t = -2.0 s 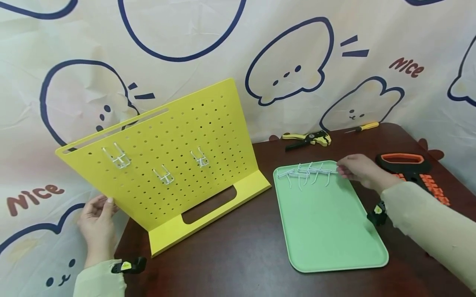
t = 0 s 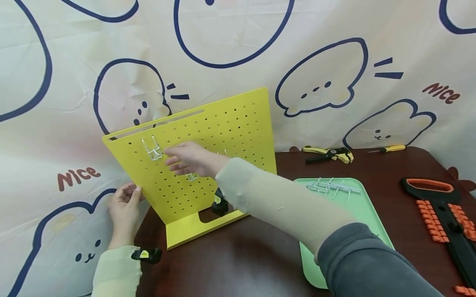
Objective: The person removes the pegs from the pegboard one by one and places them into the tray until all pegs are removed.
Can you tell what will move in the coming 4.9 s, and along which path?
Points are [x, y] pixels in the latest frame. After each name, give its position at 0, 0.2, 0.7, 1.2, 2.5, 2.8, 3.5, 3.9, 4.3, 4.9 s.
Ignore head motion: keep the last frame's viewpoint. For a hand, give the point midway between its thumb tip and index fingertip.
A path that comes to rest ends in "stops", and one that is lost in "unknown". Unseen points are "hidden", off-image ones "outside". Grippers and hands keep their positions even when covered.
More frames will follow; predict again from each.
white metal peg hook: [153, 151] [153, 151] [146, 146] [224, 141] [308, 198] stops
right hand: [160, 153] [150, 155] [144, 161] [221, 156] [302, 207] [300, 208] [302, 210] [270, 184] [241, 169] [218, 165]

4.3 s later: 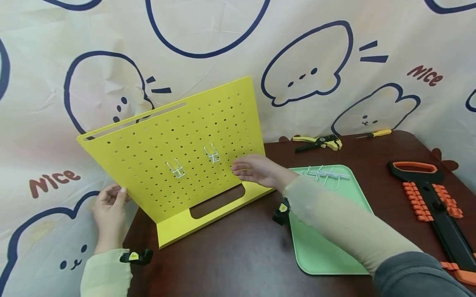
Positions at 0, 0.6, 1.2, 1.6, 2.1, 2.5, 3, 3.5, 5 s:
white metal peg hook: [213, 156] [212, 154] [212, 155] [238, 154] [277, 161] [304, 177] [315, 189] [318, 189] hidden
right hand: [229, 163] [205, 161] [207, 165] [234, 164] [272, 171] [300, 183] [312, 193] [314, 194] [275, 189]

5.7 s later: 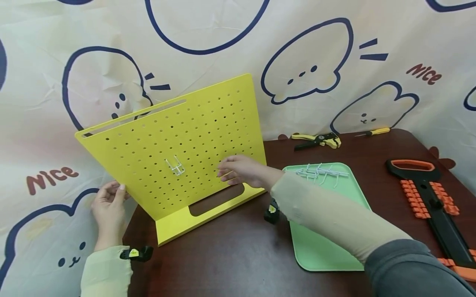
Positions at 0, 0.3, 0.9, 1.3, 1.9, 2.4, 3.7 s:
white metal peg hook: [176, 167] [176, 167] [176, 168] [173, 168] [227, 159] [274, 154] [330, 192]
right hand: [214, 168] [198, 167] [170, 174] [169, 184] [223, 174] [273, 168] [323, 200]

